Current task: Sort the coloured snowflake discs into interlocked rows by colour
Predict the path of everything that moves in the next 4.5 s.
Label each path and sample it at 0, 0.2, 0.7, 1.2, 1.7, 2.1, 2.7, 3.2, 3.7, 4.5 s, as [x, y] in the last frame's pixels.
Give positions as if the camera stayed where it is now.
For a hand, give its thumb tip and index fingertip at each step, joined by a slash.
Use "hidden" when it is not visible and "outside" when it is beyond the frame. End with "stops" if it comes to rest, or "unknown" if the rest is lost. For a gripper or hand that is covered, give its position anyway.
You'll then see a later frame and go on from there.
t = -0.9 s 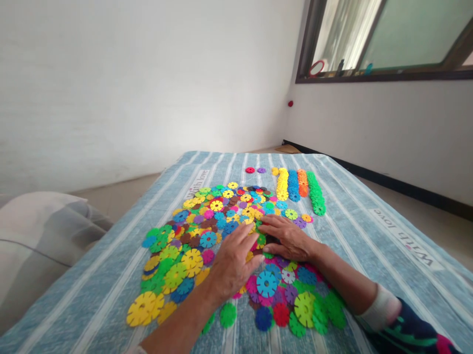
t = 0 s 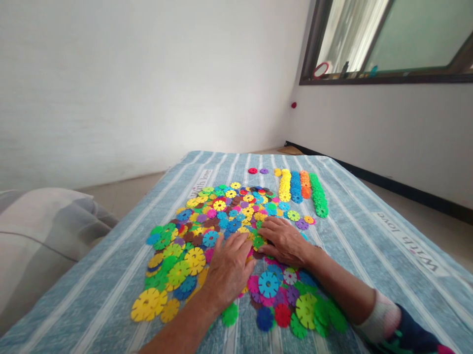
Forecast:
green snowflake disc: hidden hidden hidden hidden hidden [269, 229] [270, 231] [270, 231] [271, 231] [281, 234]
right hand: [258, 250]/[258, 240] [262, 243]/[267, 244] [270, 237]/[269, 243] [269, 238]/[268, 242] [271, 235]/[276, 243] [270, 235]/[276, 240] [268, 238]/[275, 239] [271, 235]/[275, 238] [273, 233]/[274, 237] [278, 237]/[277, 243]

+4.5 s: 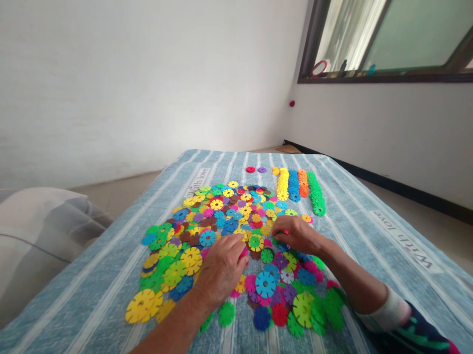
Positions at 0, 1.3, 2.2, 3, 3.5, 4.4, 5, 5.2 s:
green snowflake disc: [279, 233] [317, 205] hidden hidden hidden hidden hidden hidden
left hand: [242, 256]/[248, 250] [243, 257]/[248, 250] [250, 269]/[249, 273] [254, 270]/[249, 283] [224, 254]/[223, 263] [168, 272]/[165, 256] [199, 241]/[202, 236] [206, 215]/[205, 219]
right hand: [275, 236]/[275, 243] [314, 205]/[310, 208] [299, 222]/[298, 224] [300, 224]/[298, 225] [298, 223]/[297, 225] [296, 220]/[294, 224] stops

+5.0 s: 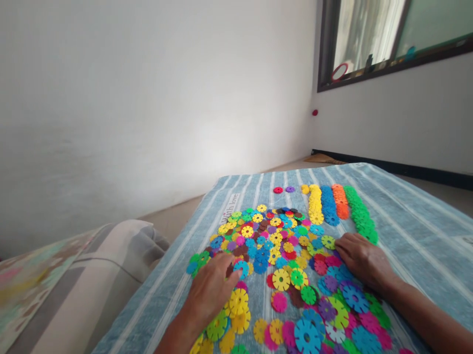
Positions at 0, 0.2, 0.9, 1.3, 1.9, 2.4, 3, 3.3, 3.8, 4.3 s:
pile of mixed-colour snowflake discs: [281, 275] [281, 275] [278, 260] [273, 257] [269, 255] [269, 254] [270, 254] [271, 255] [265, 267] [266, 275]
left hand: [235, 270]/[238, 263] [240, 241]/[240, 244] [243, 232]/[241, 234] [244, 233]/[242, 233] [244, 233]/[242, 234] [243, 231]/[243, 232] [244, 231]/[243, 230] [245, 231]/[243, 230] stops
right hand: [336, 246]/[337, 252] [335, 245]/[336, 252] [307, 252]/[308, 232] [285, 261]/[283, 239] [276, 231]/[281, 219] [270, 221]/[277, 213] [308, 246]/[311, 237] [300, 262]/[300, 253] [335, 301]/[332, 271] [314, 310]/[312, 265]

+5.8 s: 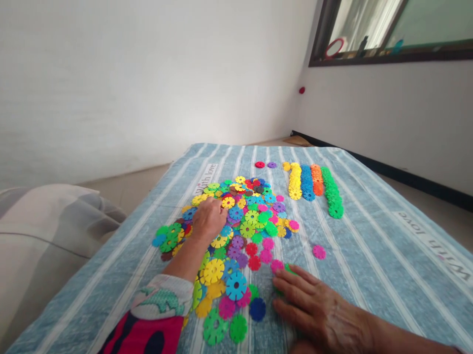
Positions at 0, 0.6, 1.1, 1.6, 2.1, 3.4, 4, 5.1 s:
pile of mixed-colour snowflake discs: [232, 238] [230, 232] [227, 231] [226, 228] [226, 228] [228, 234] stops
left hand: [224, 208]/[222, 211] [222, 209]/[221, 211] [220, 211]/[220, 212] [220, 211]/[222, 212] [221, 207]/[223, 213] [228, 205]/[226, 209] [222, 199]/[223, 203] [210, 231]/[213, 230]
right hand: [288, 340]/[272, 304] [228, 305]/[229, 286] [253, 253]/[251, 253] [254, 248]/[253, 248] [245, 273]/[251, 277] [257, 255]/[258, 265] stops

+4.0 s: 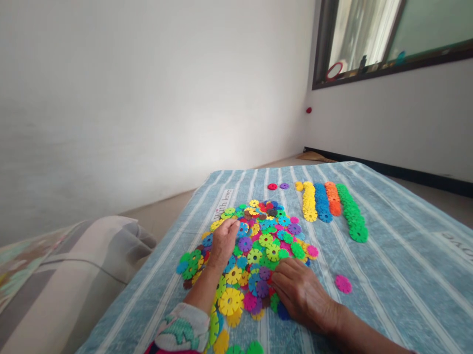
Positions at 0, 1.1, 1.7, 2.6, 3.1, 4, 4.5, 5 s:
blue snowflake disc: hidden hidden [244, 275] [244, 268] [255, 263] [269, 268] stops
left hand: [239, 223]/[240, 227] [228, 256]/[232, 255] [246, 275]/[248, 274] [246, 268]/[246, 269] [254, 260]/[254, 255] [269, 273]/[271, 264] [225, 248]/[228, 248] [212, 244]/[208, 241]
right hand: [275, 283]/[278, 295] [274, 285]/[279, 298] [264, 295]/[267, 290] [264, 282]/[267, 293] [276, 256]/[281, 274] [273, 266]/[271, 277] stops

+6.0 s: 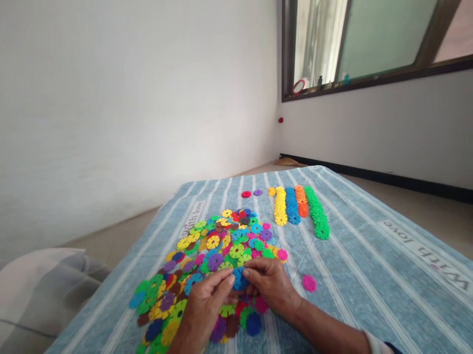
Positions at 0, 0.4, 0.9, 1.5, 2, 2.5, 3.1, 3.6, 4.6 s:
blue snowflake disc: [239, 277] [267, 239] [293, 221] [293, 222] [294, 222] [293, 222] [294, 229] stops
blue snowflake disc: [239, 279] [267, 239] [293, 222] [293, 224] [295, 226] [294, 226] [294, 231] stops
left hand: [235, 277]/[236, 269] [237, 282]/[240, 271] [241, 291]/[246, 293] [242, 293]/[246, 299] [243, 292]/[246, 298] [243, 292]/[247, 298] [243, 300]/[245, 317] [253, 313]/[255, 323] [189, 288]/[199, 286]
right hand: [240, 272]/[241, 282] [272, 237]/[271, 243] [296, 218]/[295, 221] [297, 220]/[297, 224] [295, 223]/[297, 218] [293, 223]/[296, 219] [273, 261]/[275, 264] [274, 279]/[278, 282] [273, 279]/[280, 282]

